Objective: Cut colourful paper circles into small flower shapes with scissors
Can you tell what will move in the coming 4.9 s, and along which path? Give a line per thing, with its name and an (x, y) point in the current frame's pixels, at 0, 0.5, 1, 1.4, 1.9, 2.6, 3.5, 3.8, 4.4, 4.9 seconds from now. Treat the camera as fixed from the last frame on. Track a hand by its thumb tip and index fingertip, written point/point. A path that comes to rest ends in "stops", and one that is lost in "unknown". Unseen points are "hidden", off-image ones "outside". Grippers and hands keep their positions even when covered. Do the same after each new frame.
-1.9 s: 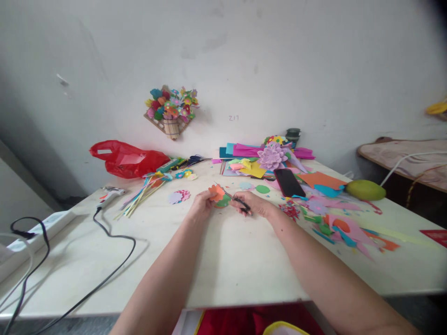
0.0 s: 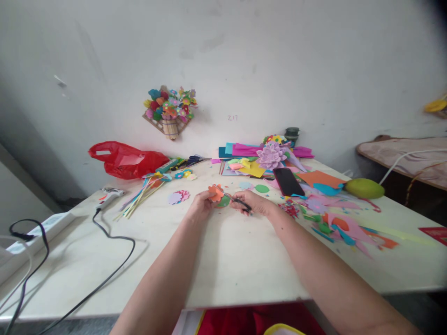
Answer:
orange paper flower cutout: (216, 193) (218, 195) (220, 196) (222, 195) (221, 195) (221, 194) (220, 196) (219, 196) (218, 195) (228, 204)
black-handled scissors: (235, 199) (232, 197) (231, 197) (231, 196) (231, 196) (232, 196) (234, 199) (235, 199) (237, 197) (238, 190)
left hand: (215, 194)/(218, 187) (217, 195)/(220, 191) (219, 195)/(221, 193) (220, 196)/(221, 193) (220, 196)/(221, 193) (221, 196)/(222, 193) (218, 196)/(218, 193) (217, 196)/(218, 192) (218, 195)/(216, 194) (228, 204)/(225, 204)
right hand: (230, 202)/(235, 207) (230, 204)/(232, 205) (228, 201)/(231, 204) (227, 201)/(231, 203) (227, 202)/(230, 203) (226, 203)/(230, 203) (226, 206)/(231, 203) (226, 206)/(232, 203) (228, 202)/(236, 202) (232, 198)/(233, 189)

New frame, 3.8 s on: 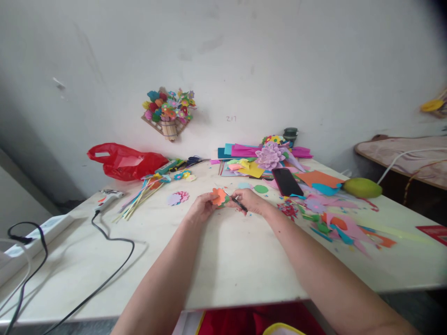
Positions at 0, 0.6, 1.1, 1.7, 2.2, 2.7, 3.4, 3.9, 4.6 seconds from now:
orange paper flower cutout: (219, 196) (217, 195) (227, 205) (221, 195) (214, 191) stops
black-handled scissors: (234, 199) (236, 197) (237, 191) (236, 192) (231, 197) stops
left hand: (216, 197)/(217, 193) (217, 196)/(216, 194) (228, 205)/(224, 204) (222, 196)/(219, 196) (214, 193)/(212, 192) (214, 193)/(212, 190) (215, 194)/(214, 189) stops
right hand: (225, 206)/(231, 204) (227, 203)/(235, 203) (231, 198)/(232, 189) (228, 198)/(231, 195) (229, 199)/(232, 206) (227, 202)/(233, 207) stops

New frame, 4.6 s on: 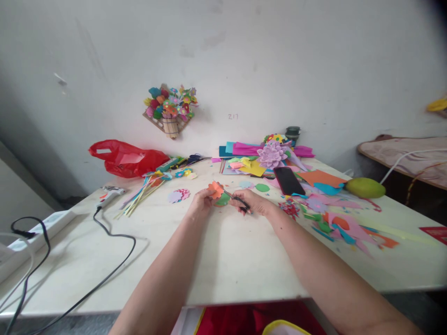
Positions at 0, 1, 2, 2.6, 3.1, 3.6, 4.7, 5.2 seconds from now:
orange paper flower cutout: (216, 190) (216, 191) (218, 192) (220, 194) (221, 194) (221, 193) (223, 195) (229, 204)
black-handled scissors: (235, 197) (235, 198) (235, 197) (232, 195) (230, 195) (231, 196) (234, 195) (238, 186)
left hand: (215, 191)/(216, 186) (215, 192)/(218, 186) (218, 193)/(217, 192) (220, 195)/(220, 193) (220, 195)/(220, 192) (220, 194)/(218, 192) (222, 196)/(219, 197) (228, 206)/(226, 203)
right hand: (229, 203)/(234, 205) (231, 203)/(235, 206) (232, 202)/(235, 204) (227, 201)/(233, 203) (225, 200)/(231, 203) (223, 200)/(229, 201) (232, 198)/(235, 203) (233, 196)/(234, 186)

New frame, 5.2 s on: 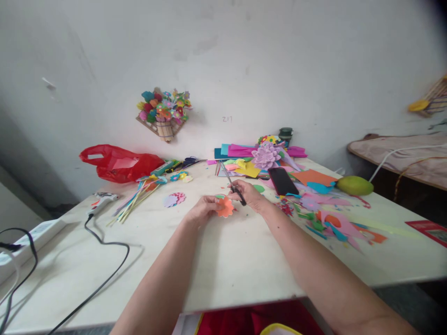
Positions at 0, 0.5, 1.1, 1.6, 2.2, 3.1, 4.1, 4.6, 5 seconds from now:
orange paper flower cutout: (225, 207) (221, 200) (214, 194) stops
black-handled scissors: (233, 188) (234, 191) (230, 195) (230, 199) (233, 200) stops
left hand: (224, 208)/(221, 206) (220, 202)/(220, 201) (215, 195)/(214, 194) (215, 196)/(213, 194) (214, 196)/(215, 191) stops
right hand: (228, 198)/(229, 188) (229, 199)/(229, 191) (227, 199)/(231, 205) (229, 206)/(234, 208) stops

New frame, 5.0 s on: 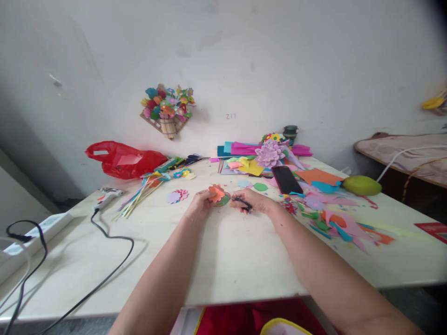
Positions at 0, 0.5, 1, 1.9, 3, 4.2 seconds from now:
black-handled scissors: (236, 199) (234, 197) (231, 195) (231, 196) (235, 190) (234, 197)
left hand: (216, 194)/(219, 188) (217, 195)/(221, 191) (220, 197)/(222, 195) (220, 196)/(222, 194) (222, 195)/(216, 198) (216, 193)/(215, 193)
right hand: (232, 203)/(237, 207) (231, 204)/(235, 205) (229, 202)/(233, 205) (226, 202)/(231, 203) (231, 198)/(231, 193) (233, 204)/(238, 207)

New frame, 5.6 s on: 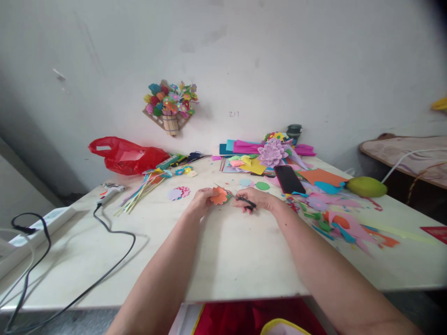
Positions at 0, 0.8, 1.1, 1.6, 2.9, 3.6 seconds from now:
black-handled scissors: (239, 197) (239, 198) (239, 198) (239, 198) (240, 187) (237, 187)
left hand: (219, 193)/(221, 192) (218, 193)/(221, 191) (218, 193)/(220, 191) (218, 194)/(221, 193) (225, 196)/(223, 199) (227, 198)/(223, 199)
right hand: (232, 207)/(238, 207) (235, 206)/(237, 206) (234, 207)/(237, 206) (234, 207)/(238, 207) (238, 196)/(241, 192) (233, 195)/(233, 186)

